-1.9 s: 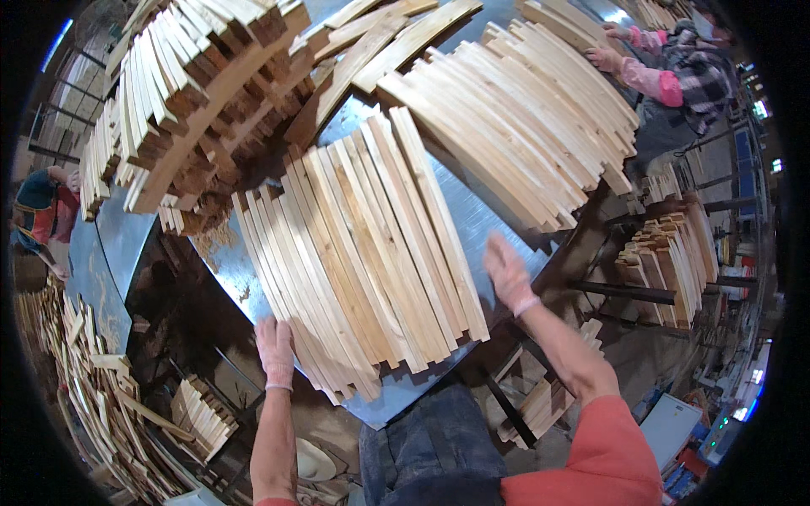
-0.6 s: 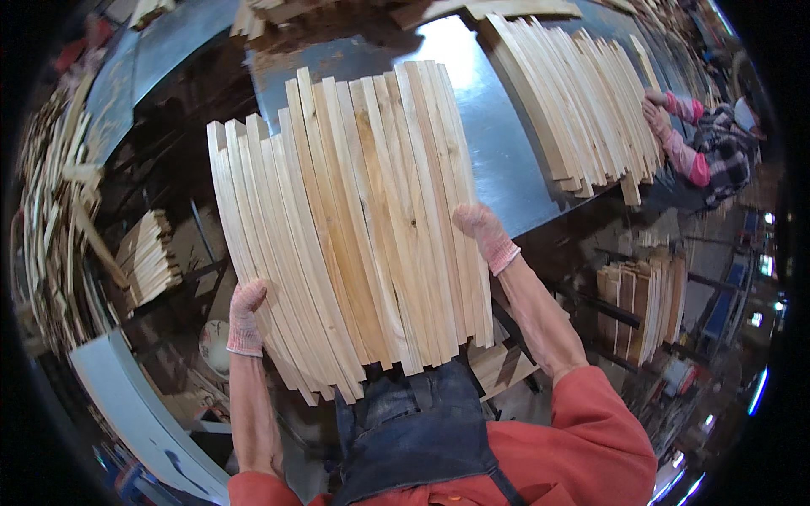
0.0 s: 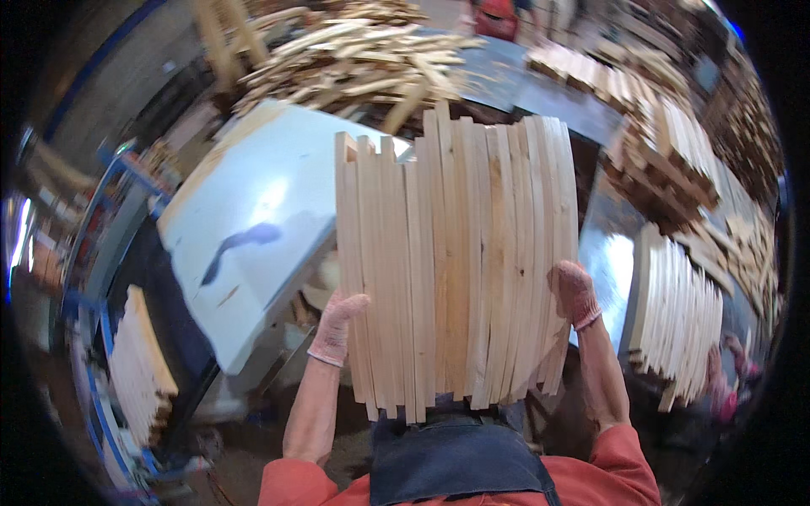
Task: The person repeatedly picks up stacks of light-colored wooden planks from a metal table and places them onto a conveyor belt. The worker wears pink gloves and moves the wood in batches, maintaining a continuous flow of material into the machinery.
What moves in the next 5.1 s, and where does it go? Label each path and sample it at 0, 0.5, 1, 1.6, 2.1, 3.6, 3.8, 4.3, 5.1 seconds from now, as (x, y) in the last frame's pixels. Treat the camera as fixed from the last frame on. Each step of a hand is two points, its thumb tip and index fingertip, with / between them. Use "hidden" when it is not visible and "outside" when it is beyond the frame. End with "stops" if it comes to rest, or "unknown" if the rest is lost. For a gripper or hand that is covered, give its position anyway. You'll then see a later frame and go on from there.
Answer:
first batch of light wooden planks: (453, 263) (282, 287) (233, 277) (184, 313) (174, 317) (177, 327) (179, 325) (156, 305) (128, 263)
left hand: (366, 297)/(373, 280) (229, 344)/(240, 330) (191, 302)/(196, 308) (163, 342)/(151, 350) (169, 341)/(154, 341) (137, 441)/(127, 452) (134, 446)/(125, 454) (136, 438)/(139, 434) (284, 437)/(287, 440)
right hand: (559, 261)/(550, 259) (349, 225)/(350, 228) (259, 216)/(260, 221) (177, 272)/(194, 265) (170, 290)/(171, 262) (176, 297)/(185, 297) (174, 296)/(182, 297) (168, 290)/(177, 284) (277, 384)/(282, 384)

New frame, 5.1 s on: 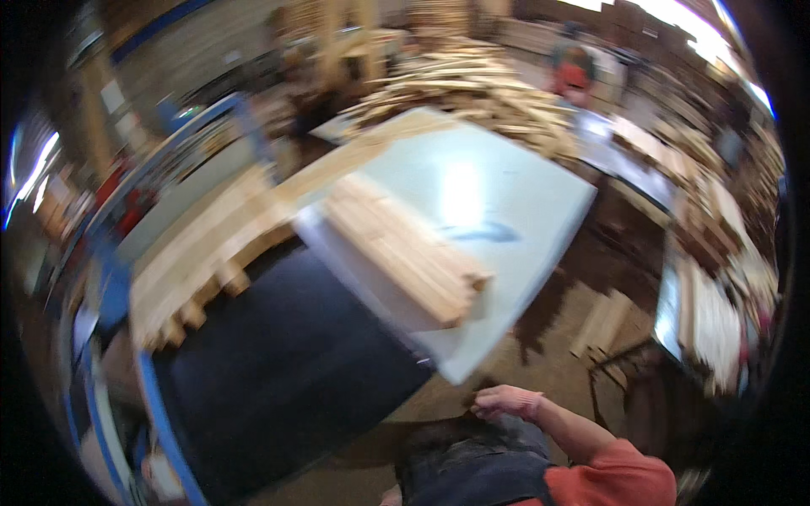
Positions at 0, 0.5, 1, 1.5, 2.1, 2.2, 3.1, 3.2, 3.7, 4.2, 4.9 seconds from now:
left hand: (405, 476)/(401, 479) (473, 399)/(462, 401) (508, 343)/(495, 346) (575, 260)/(566, 268) (562, 234)/(559, 237) (562, 228)/(560, 233) (615, 166)/(613, 170) (615, 166)/(614, 170) (615, 166)/(614, 170) (616, 164)/(616, 167) (626, 134)/(626, 125)
right hand: (477, 404)/(469, 406) (566, 408)/(564, 412) (579, 406)/(578, 408) (611, 332)/(606, 337) (627, 279)/(627, 282) (632, 263)/(631, 266) (635, 157)/(637, 155) (635, 151)/(636, 145) (634, 148)/(633, 143) (637, 137)/(639, 136) (660, 122)/(660, 124)

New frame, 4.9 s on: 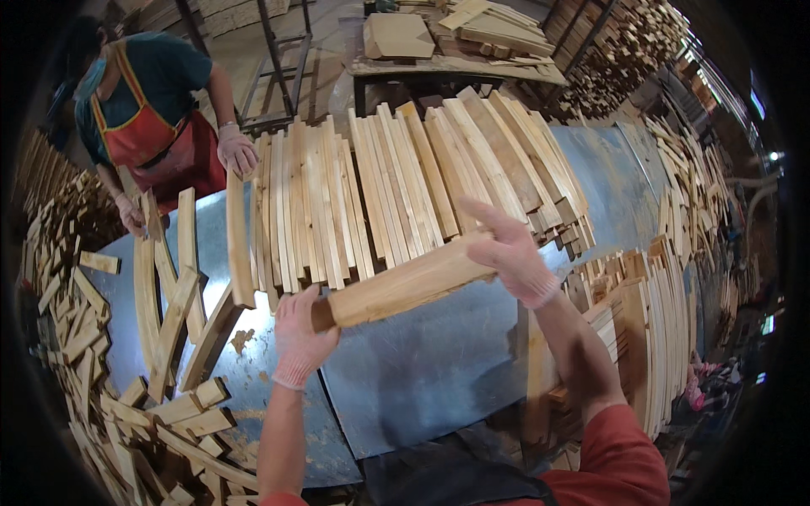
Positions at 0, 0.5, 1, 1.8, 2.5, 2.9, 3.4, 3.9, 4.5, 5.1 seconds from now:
second batch of light wooden planks: (364, 196) (364, 196) (364, 196) (364, 202) (360, 214) (356, 213) (368, 205) (383, 251) (408, 386) (430, 414)
single light wooden plank: (411, 281) (281, 250) (278, 210) hidden hidden hidden hidden hidden hidden hidden
left hand: (340, 331)/(319, 287) (294, 323)/(277, 317) (293, 270)/(279, 273) outside/(154, 494) (326, 289)/(309, 289) (342, 283)/(311, 285) (339, 268)/(302, 261) (357, 325)/(320, 306) (348, 432)/(325, 416) (375, 446)/(368, 433)
right hand: (471, 252)/(464, 207) (427, 217)/(450, 199) (428, 221)/(442, 209) (437, 226)/(446, 215) (434, 233)/(442, 234) (427, 220)/(437, 223) (427, 212)/(444, 214) (443, 272)/(455, 269) (482, 385)/(488, 365) (486, 409)/(482, 392)

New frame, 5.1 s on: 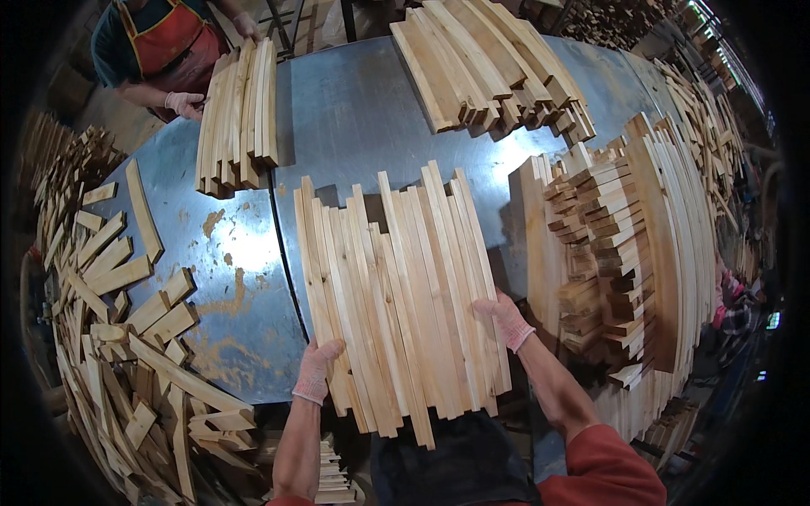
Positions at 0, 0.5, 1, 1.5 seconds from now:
second batch of light wooden planks: (402, 304) (374, 362) outside outside
left hand: (336, 342)/(334, 331) (333, 437)/(323, 416) outside outside
right hand: (474, 304)/(471, 288) (473, 341)/(456, 320) (337, 505)/(301, 468) outside

